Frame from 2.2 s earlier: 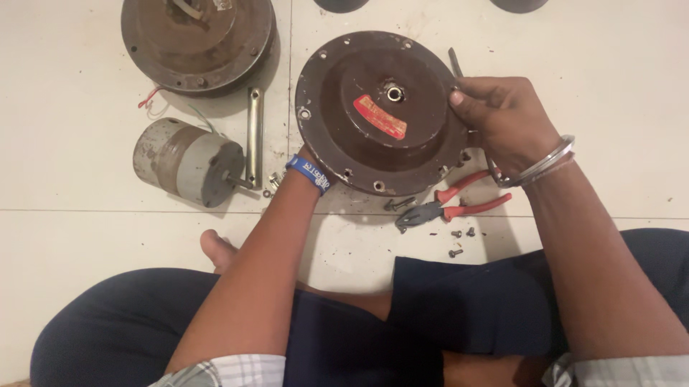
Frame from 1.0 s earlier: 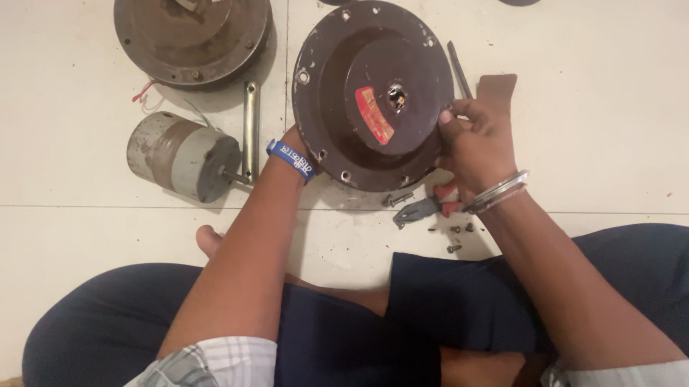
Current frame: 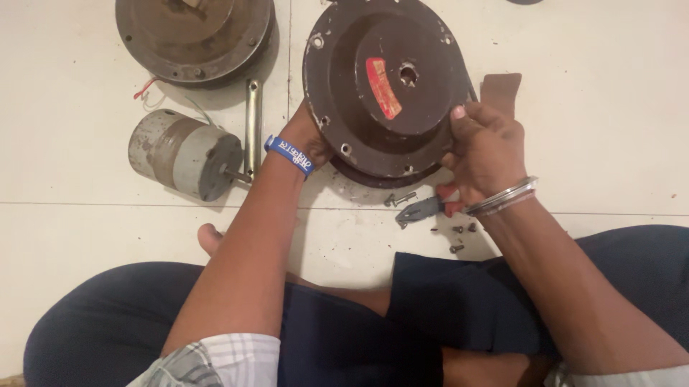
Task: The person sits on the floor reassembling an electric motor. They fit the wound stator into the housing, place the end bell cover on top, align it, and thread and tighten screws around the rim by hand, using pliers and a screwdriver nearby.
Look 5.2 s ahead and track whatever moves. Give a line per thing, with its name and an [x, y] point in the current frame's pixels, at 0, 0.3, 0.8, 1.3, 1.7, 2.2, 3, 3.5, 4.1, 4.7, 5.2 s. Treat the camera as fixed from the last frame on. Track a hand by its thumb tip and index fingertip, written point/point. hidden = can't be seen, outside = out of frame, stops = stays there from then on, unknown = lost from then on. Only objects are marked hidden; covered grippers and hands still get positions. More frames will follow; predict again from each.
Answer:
dark brown end bell cover with red label: [388, 86] [379, 93] [383, 93] [389, 95] [398, 96] [386, 93] [391, 91] [392, 95] [380, 100] [384, 99] [386, 107]
left hand: [355, 93]/[365, 81] [339, 82]/[356, 92] [341, 81]/[357, 81] [338, 34]/[344, 57] [335, 55]/[334, 69] [321, 61]/[314, 75] [310, 31]/[306, 45] [327, 69]/[337, 54] [346, 63]/[369, 41] [347, 64]/[372, 40] [361, 87]/[380, 73]
right hand: [458, 111]/[446, 108] [449, 110]/[442, 106] [452, 108]/[451, 105] [457, 103]/[456, 100] [465, 105]/[460, 101] [457, 85]/[468, 71] [466, 72]/[456, 62] [474, 76]/[451, 74] [467, 78]/[438, 78] [469, 77]/[441, 80] [466, 86]/[444, 88]

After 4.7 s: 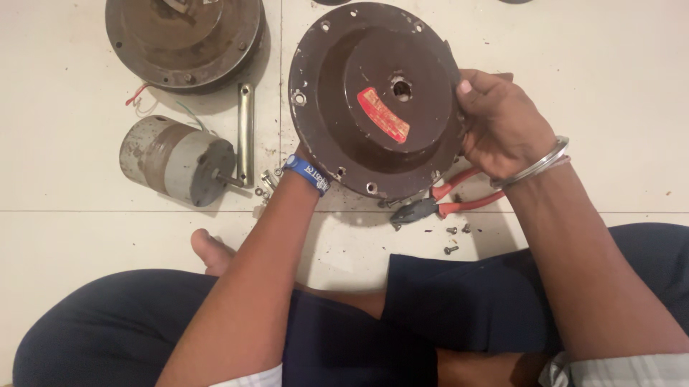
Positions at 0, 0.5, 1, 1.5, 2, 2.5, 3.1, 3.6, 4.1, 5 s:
left hand: [341, 66]/[366, 41] [356, 88]/[374, 74] [348, 86]/[369, 80] [353, 68]/[379, 58] [350, 69]/[375, 61] [357, 91]/[377, 80] [358, 78]/[379, 64] [352, 74]/[369, 63] [350, 92]/[361, 79] [315, 70]/[345, 77]
right hand: [463, 77]/[435, 79] [461, 86]/[439, 88] [457, 90]/[435, 85] [450, 93]/[434, 92] [456, 92]/[440, 90] [449, 86]/[434, 84] [454, 87]/[437, 86] [456, 87]/[443, 83] [451, 97]/[441, 92] [450, 95]/[440, 91]

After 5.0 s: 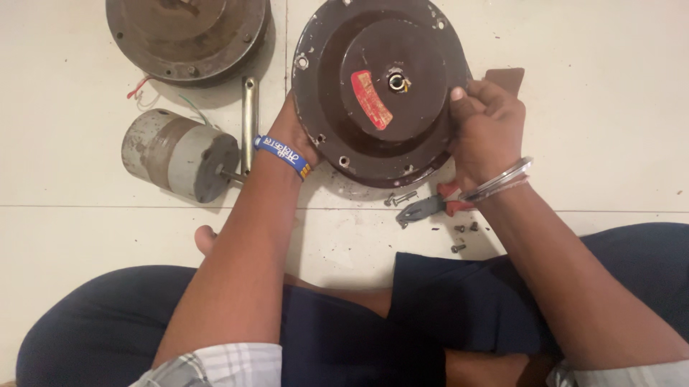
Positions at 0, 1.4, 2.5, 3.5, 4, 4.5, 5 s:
dark brown end bell cover with red label: [382, 89] [393, 102] [394, 107] [395, 109] [391, 108] [390, 109] [389, 114]
left hand: [318, 63]/[349, 71] [329, 68]/[309, 66] [324, 76]/[311, 74] [367, 96]/[344, 32] [394, 180]/[386, 49] [392, 180]/[386, 51] [391, 182]/[384, 57]
right hand: [456, 90]/[445, 86] [460, 90]/[474, 82] [458, 96]/[469, 77] [448, 115]/[455, 40] [404, 170]/[417, 58] [403, 169]/[415, 58] [398, 174]/[413, 67]

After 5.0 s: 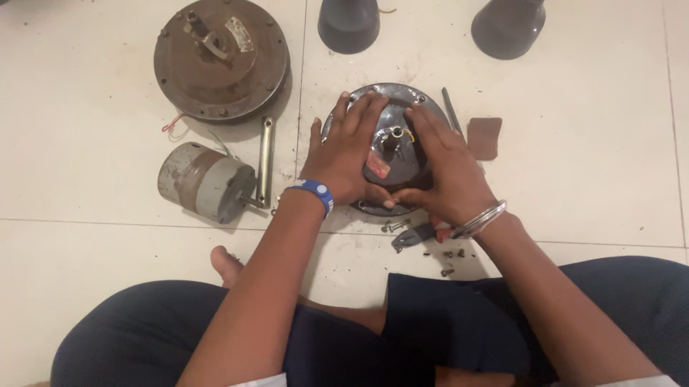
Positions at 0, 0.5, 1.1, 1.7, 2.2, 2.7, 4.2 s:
left hand: [388, 211]/[384, 98] [385, 211]/[383, 95] [390, 205]/[382, 88] [401, 189]/[377, 82] [407, 187]/[386, 85] [387, 189]/[409, 87] [339, 113]/[313, 113]
right hand: [395, 203]/[410, 108] [390, 204]/[410, 108] [400, 198]/[413, 101] [403, 191]/[409, 99] [398, 133]/[402, 111] [401, 134]/[400, 114] [425, 139]/[453, 130]

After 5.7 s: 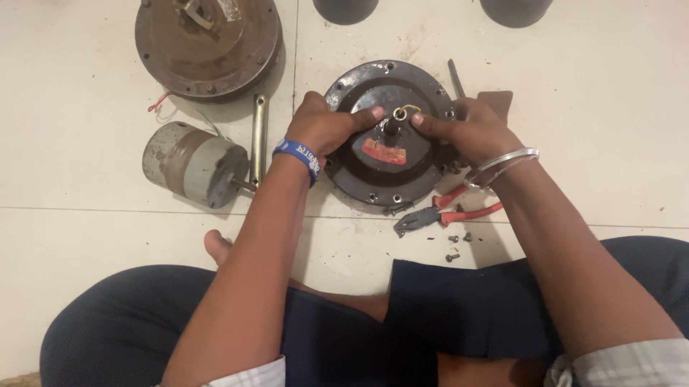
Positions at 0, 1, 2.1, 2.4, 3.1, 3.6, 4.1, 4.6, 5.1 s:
left hand: [382, 111]/[337, 112] [336, 100]/[323, 103] [331, 105]/[321, 107] [330, 106]/[326, 102] [330, 114]/[328, 106] [335, 115]/[326, 111] [336, 109]/[324, 112] [341, 120]/[328, 120] [342, 127]/[328, 117]
right hand: [415, 120]/[428, 129] [445, 104]/[442, 113] [447, 119]/[455, 111] [447, 125]/[451, 124] [450, 137]/[450, 130] [447, 153]/[443, 129] [447, 152]/[440, 125] [450, 146]/[441, 111] [453, 149]/[446, 116]

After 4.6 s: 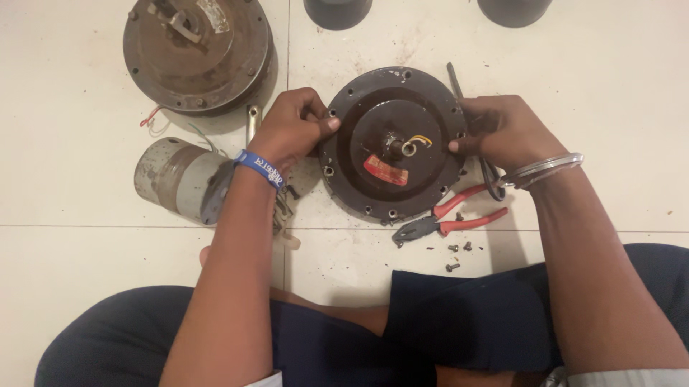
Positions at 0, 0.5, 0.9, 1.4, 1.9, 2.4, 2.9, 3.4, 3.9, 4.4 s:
left hand: [339, 122]/[326, 123] [340, 129]/[327, 119] [344, 130]/[332, 117] [338, 133]/[327, 121] [339, 138]/[324, 124] [339, 148]/[324, 128] [341, 144]/[325, 127] [344, 139]/[327, 125] [347, 137]/[329, 124] [346, 129]/[325, 125]
right hand: [451, 146]/[441, 111] [454, 149]/[446, 115] [459, 149]/[450, 115] [455, 147]/[447, 115] [463, 148]/[457, 115] [466, 154]/[463, 134] [468, 153]/[464, 129] stops

